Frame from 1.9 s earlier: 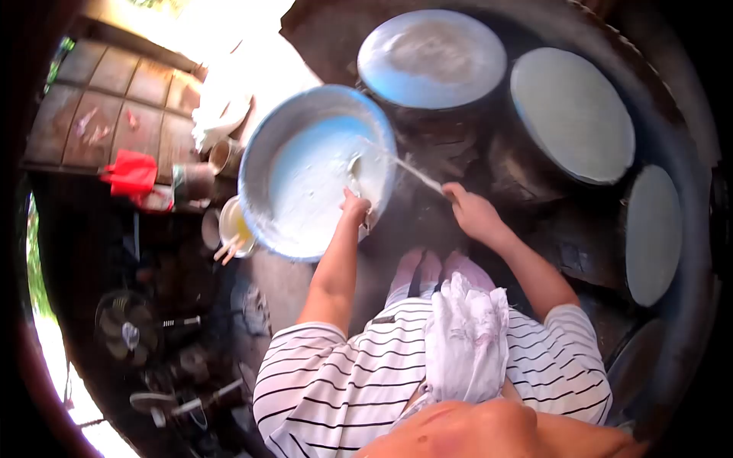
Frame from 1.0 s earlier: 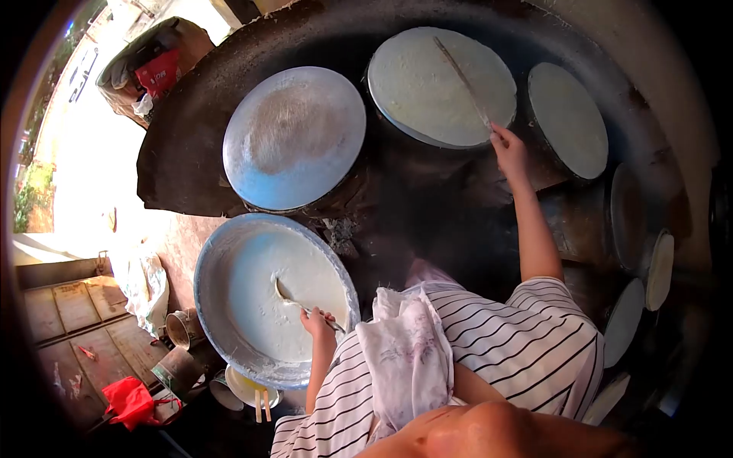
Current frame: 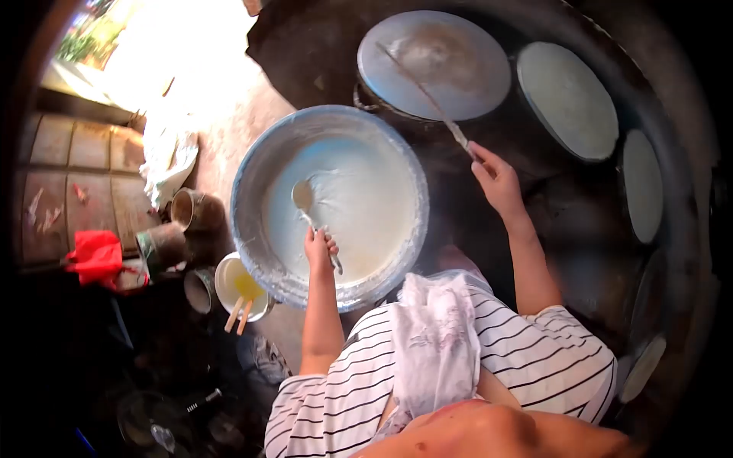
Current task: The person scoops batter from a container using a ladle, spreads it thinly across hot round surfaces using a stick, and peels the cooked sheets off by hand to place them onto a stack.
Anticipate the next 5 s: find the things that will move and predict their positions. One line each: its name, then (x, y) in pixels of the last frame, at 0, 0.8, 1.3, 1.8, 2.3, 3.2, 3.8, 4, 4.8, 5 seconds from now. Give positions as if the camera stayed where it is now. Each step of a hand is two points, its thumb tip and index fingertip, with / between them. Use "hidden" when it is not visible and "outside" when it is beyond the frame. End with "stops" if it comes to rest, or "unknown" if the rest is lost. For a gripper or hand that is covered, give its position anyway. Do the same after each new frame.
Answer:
metal ladle: (313, 223) (307, 215) (335, 202) (229, 173) (235, 197) (504, 23) (482, 35) (459, 27) (400, 31) (385, 38)
long flat wooden spreading stick: (438, 109) (367, 183) (362, 199) (360, 162) (326, 168) (518, 138) (525, 95) (504, 66) (493, 45) (464, 40)
left hand: (323, 230)/(321, 225) (320, 222)/(313, 213) (341, 201)/(337, 199) (240, 197)/(260, 231) (234, 217)/(241, 243) (492, 35)/(486, 56) (468, 63)/(470, 45) (450, 50)/(450, 35) (406, 45)/(395, 36) (381, 49)/(382, 41)
right hand: (475, 165)/(474, 144) (402, 190)/(397, 187) (394, 210)/(392, 207) (402, 179)/(374, 171) (370, 182)/(351, 176) (524, 187)/(526, 172) (523, 131)/(528, 114) (506, 102)/(506, 89) (506, 84)/(501, 74) (483, 75)/(475, 63)

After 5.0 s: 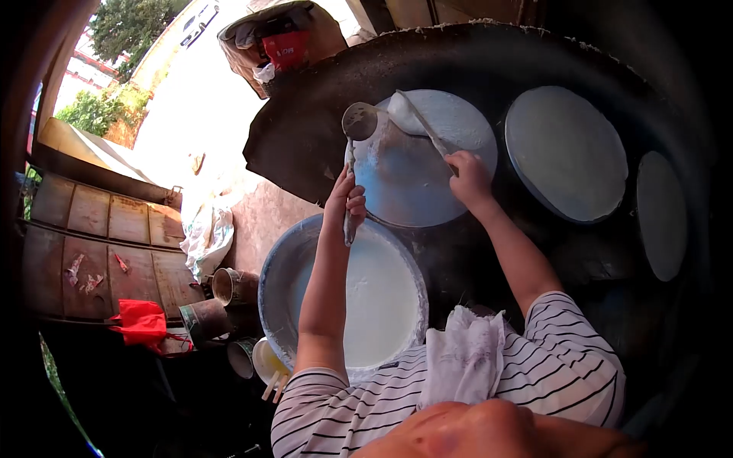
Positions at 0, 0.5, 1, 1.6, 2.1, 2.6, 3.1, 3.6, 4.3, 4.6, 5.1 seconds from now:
metal ladle: (350, 160) (358, 175) (396, 180) (438, 229) (379, 230) (381, 227) (288, 308) (302, 314) (415, 225) (452, 193) (447, 154)
long flat wooden spreading stick: (432, 135) (414, 125) (410, 124) (415, 155) (434, 136) (469, 200) (392, 255) (432, 267) (499, 208) (500, 168) (495, 176)
left hand: (348, 176)/(350, 162) (362, 206)/(357, 186) (426, 210)/(401, 197) (470, 268)/(443, 251) (409, 264)/(384, 248) (390, 270)/(381, 239) (293, 323)/(298, 342) (314, 340)/(306, 312) (429, 259)/(414, 226) (462, 228)/(444, 198) (439, 156)/(438, 173)
right hand: (459, 170)/(449, 159) (449, 151)/(437, 147) (451, 139)/(440, 138) (463, 151)/(449, 153) (483, 137)/(467, 132) (528, 219)/(515, 217) (391, 273)/(394, 264) (440, 295)/(439, 281) (525, 243)/(518, 232) (526, 209)/(523, 195) (520, 206)/(517, 192)

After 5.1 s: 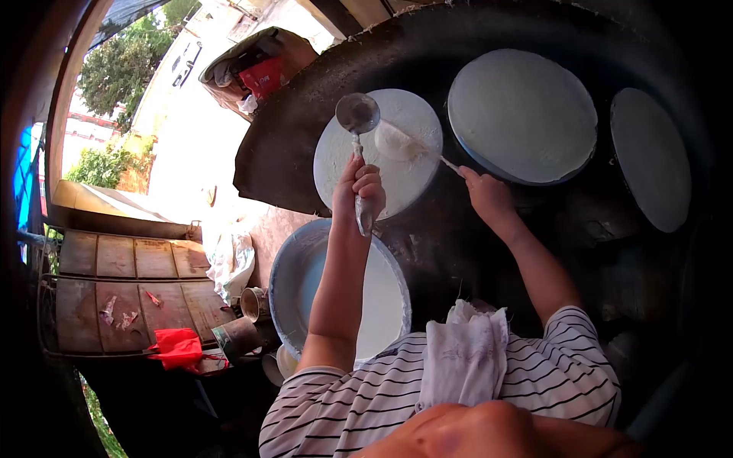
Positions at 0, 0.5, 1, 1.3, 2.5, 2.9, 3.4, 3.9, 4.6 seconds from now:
metal ladle: (359, 152) (367, 189) (312, 219) (598, 377) hidden hidden hidden hidden (697, 299)
long flat wooden spreading stick: (435, 157) (423, 200) (396, 219) (563, 310) hidden hidden hidden hidden hidden
left hand: (354, 156)/(352, 171) (375, 185)/(375, 199) (306, 220)/(308, 250) (550, 400)/(520, 426) unknown
right hand: (468, 180)/(464, 167) (444, 227)/(441, 223) (434, 242)/(428, 227) (555, 364)/(563, 345) unknown

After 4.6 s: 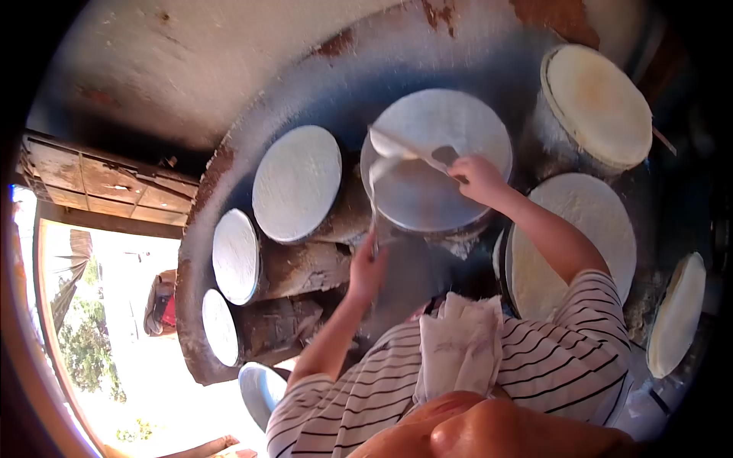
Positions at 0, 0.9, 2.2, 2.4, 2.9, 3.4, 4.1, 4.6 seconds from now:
metal ladle: (373, 212) (392, 250) (230, 255) (222, 257) (224, 255) (297, 226) (432, 210) (380, 183)
long flat wooden spreading stick: (421, 156) (413, 170) (357, 212) (383, 242) (410, 259) (418, 252) (460, 184) (496, 199)
left hand: (386, 250)/(373, 226) (389, 296)/(384, 271) (240, 286)/(232, 258) (232, 283)/(224, 256) (241, 287)/(227, 261) (307, 268)/(296, 230) (418, 238)/(423, 206) (378, 180)/(368, 197)
right hand: (464, 179)/(454, 172) (475, 176)/(460, 170) (355, 232)/(361, 225) (377, 266)/(386, 258) (406, 292)/(412, 281) (440, 292)/(439, 282) (475, 222)/(475, 204) (500, 246)/(504, 235)

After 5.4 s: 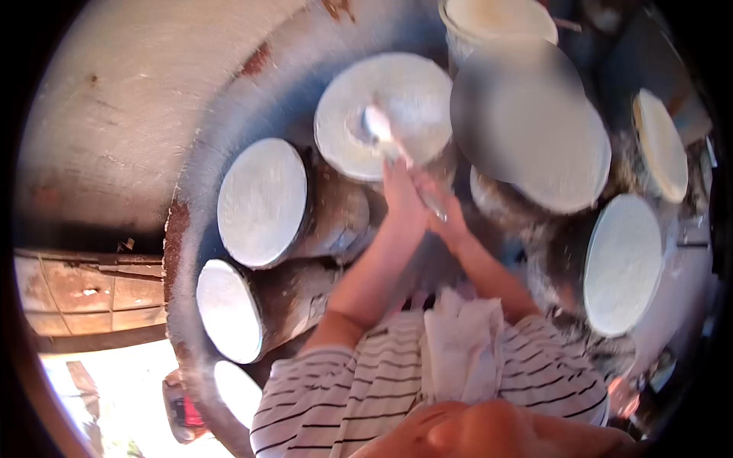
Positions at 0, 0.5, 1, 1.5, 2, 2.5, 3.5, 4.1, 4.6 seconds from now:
metal ladle: (399, 158) (351, 204) outside (371, 432) (360, 437) stops
long flat wooden spreading stick: (408, 161) (441, 167) (340, 374) (344, 403) (364, 289) (320, 278) (306, 330) (317, 405) (305, 390)
left hand: (401, 159)/(393, 153) (340, 216)/(348, 246) outside (368, 431)/(373, 426) (333, 421)/(327, 418) (342, 410)/(336, 405) (342, 409)/(337, 404) (376, 432)/(370, 427) (272, 395)/(255, 391)
right hand: (428, 197)/(421, 181) (456, 182)/(451, 167) (389, 379)/(375, 373) (341, 407)/(345, 400) (319, 258)/(329, 268) (265, 246)/(277, 256) (305, 329)/(319, 333) (291, 396)/(289, 394) (295, 392)/(283, 378)

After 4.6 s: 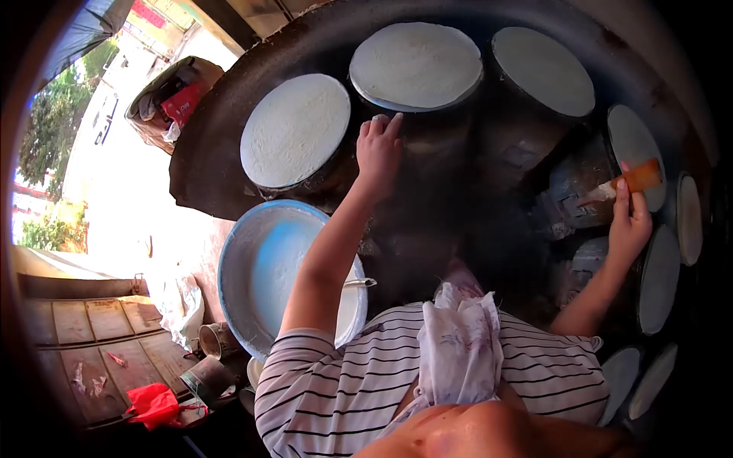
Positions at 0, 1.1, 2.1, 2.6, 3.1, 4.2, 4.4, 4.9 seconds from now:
metal ladle: (352, 283) (352, 283) (352, 283) (352, 283) (352, 283) (352, 283) (327, 200) (303, 213)
long flat wooden spreading stick: (613, 189) (536, 45) (711, 228) (624, 426) (614, 415) (510, 95) (377, 103) (310, 155)
thin round cooked sheet: (416, 66) (423, 26) (668, 171) (694, 318) (672, 324) hidden hidden hidden
left hand: (398, 142)/(400, 116) (395, 23)/(398, 15) (636, 134)/(642, 134) unknown
right hand: (624, 181)/(626, 163) (533, 94)/(542, 102) (690, 220)/(692, 229) (617, 395)/(612, 389) (613, 384)/(609, 378) (555, 146)/(548, 133) (437, 110)/(426, 103) (338, 134)/(337, 139)

